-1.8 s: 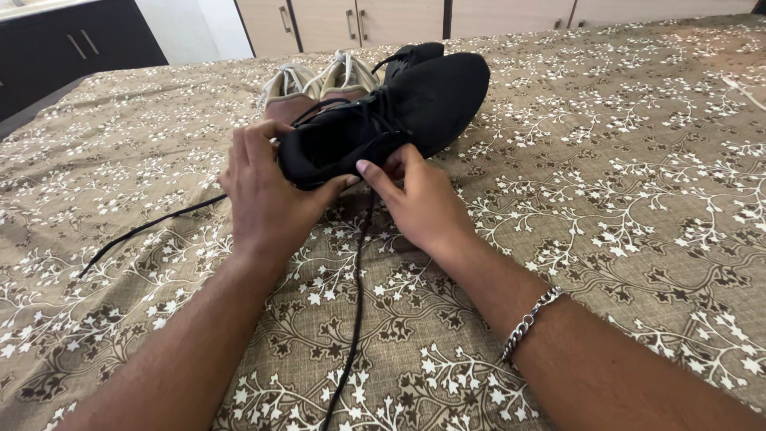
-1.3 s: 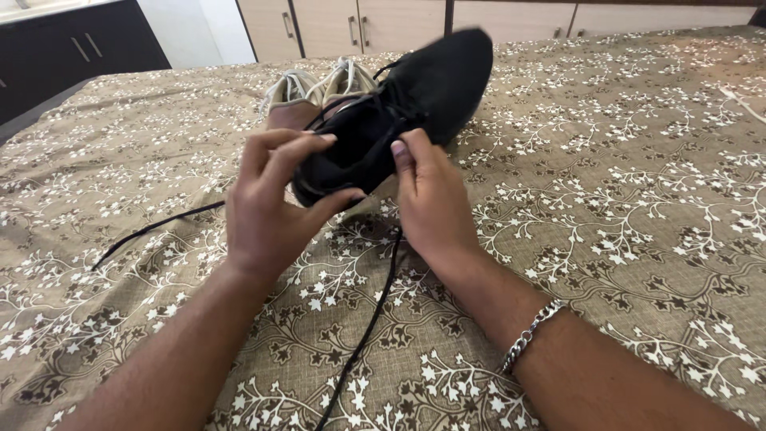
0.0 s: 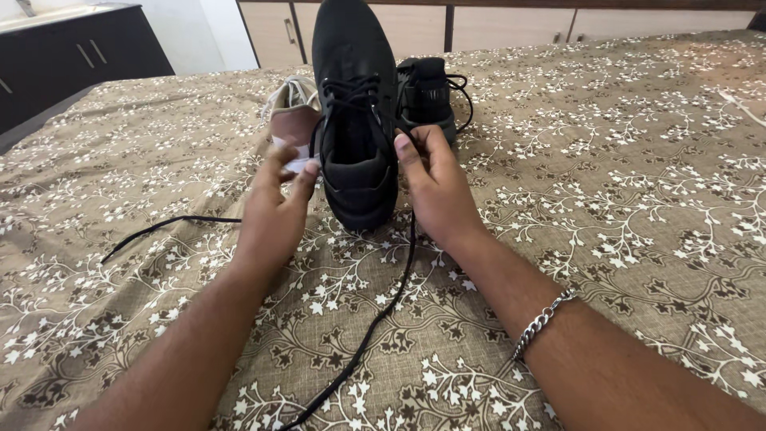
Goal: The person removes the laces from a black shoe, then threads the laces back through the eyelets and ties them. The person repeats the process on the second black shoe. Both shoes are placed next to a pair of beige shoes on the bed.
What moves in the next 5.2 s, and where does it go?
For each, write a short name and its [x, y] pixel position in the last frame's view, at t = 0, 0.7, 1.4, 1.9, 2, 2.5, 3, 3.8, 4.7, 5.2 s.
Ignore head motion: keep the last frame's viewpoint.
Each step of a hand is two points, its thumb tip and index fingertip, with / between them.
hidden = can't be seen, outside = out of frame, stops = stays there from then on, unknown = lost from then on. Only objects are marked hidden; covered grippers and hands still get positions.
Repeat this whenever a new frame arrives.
black sneaker: [356, 120] [357, 119] [355, 117] [336, 112] [333, 115] [338, 118] [330, 118] stops
black shoelace: [353, 96] [355, 97] [351, 94] [330, 90] [326, 94] [328, 99] [326, 100] [316, 69] [317, 62] [324, 70]
left hand: [311, 165]/[296, 143] [273, 163]/[282, 177] [310, 172]/[303, 144] [309, 182]/[295, 142] [303, 181]/[293, 145] [278, 179]/[286, 169] [198, 117]/[233, 125] [301, 4]/[292, 35] [303, 48]/[297, 45] [251, 49]/[245, 57]
right hand: [399, 137]/[394, 142] [527, 106]/[534, 125] [388, 154]/[404, 150] [380, 157]/[375, 125] [375, 164]/[374, 131] [380, 142]/[381, 129] [471, 82]/[457, 75] [305, 23]/[326, 71] [328, 3]/[321, 27] outside

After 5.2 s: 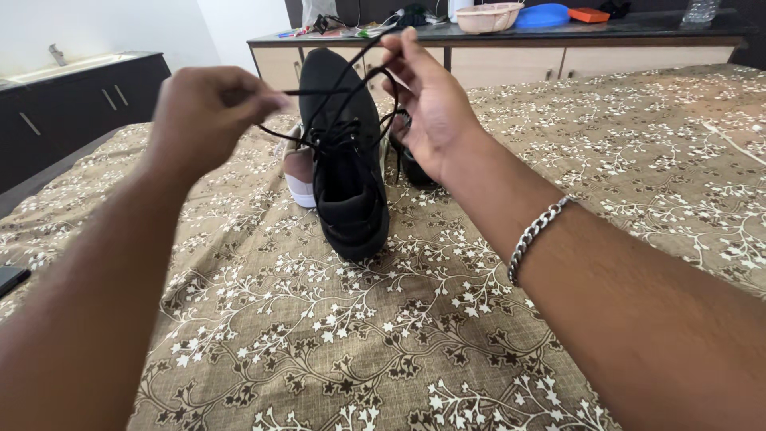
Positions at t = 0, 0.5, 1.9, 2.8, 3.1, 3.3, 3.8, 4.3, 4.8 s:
black shoelace: [337, 114] [333, 134] [331, 132] [337, 126] [338, 129] [337, 126] [339, 125] [348, 119] [340, 120]
left hand: [274, 97]/[268, 103] [160, 151]/[164, 169] [249, 106]/[274, 126] [312, 119]/[331, 103] [316, 127]/[316, 107] [324, 134]/[333, 122] [333, 135]/[329, 126] [338, 131]/[343, 112] [335, 128]/[321, 85]
right hand: [410, 32]/[388, 48] [503, 88]/[488, 87] [352, 143]/[358, 147] [359, 107]/[342, 115] [357, 112]/[355, 105] [351, 112]/[351, 118] [342, 128]/[336, 130] [356, 114]/[346, 112] [353, 124]/[347, 114]

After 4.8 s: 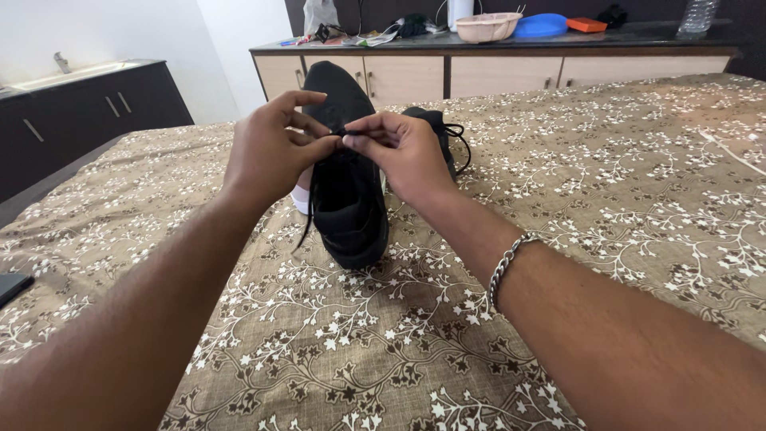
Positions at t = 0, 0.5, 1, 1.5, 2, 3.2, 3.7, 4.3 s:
black sneaker: [345, 170] [345, 170] [345, 170] [343, 164] [355, 159] [426, 135] [447, 141] [447, 141]
black sneaker: [431, 129] [431, 129] [431, 129] [431, 129] [431, 129] [493, 121] [502, 141] [507, 126]
black shoelace: [340, 136] [332, 135] [330, 147] [326, 151] [339, 147] hidden hidden hidden
left hand: [335, 144]/[322, 104] [324, 126]/[328, 123] [284, 122]/[265, 119] [278, 134]/[251, 135] [311, 155]/[312, 154] [426, 145]/[401, 108] [409, 103]/[400, 82] [217, 146]/[248, 124]
right hand: [353, 141]/[347, 131] [350, 144]/[344, 135] [360, 164]/[358, 159] [372, 192]/[369, 186] [343, 242]/[350, 204] [488, 126]/[505, 97] [491, 113]/[504, 85] [682, 89]/[603, 73]

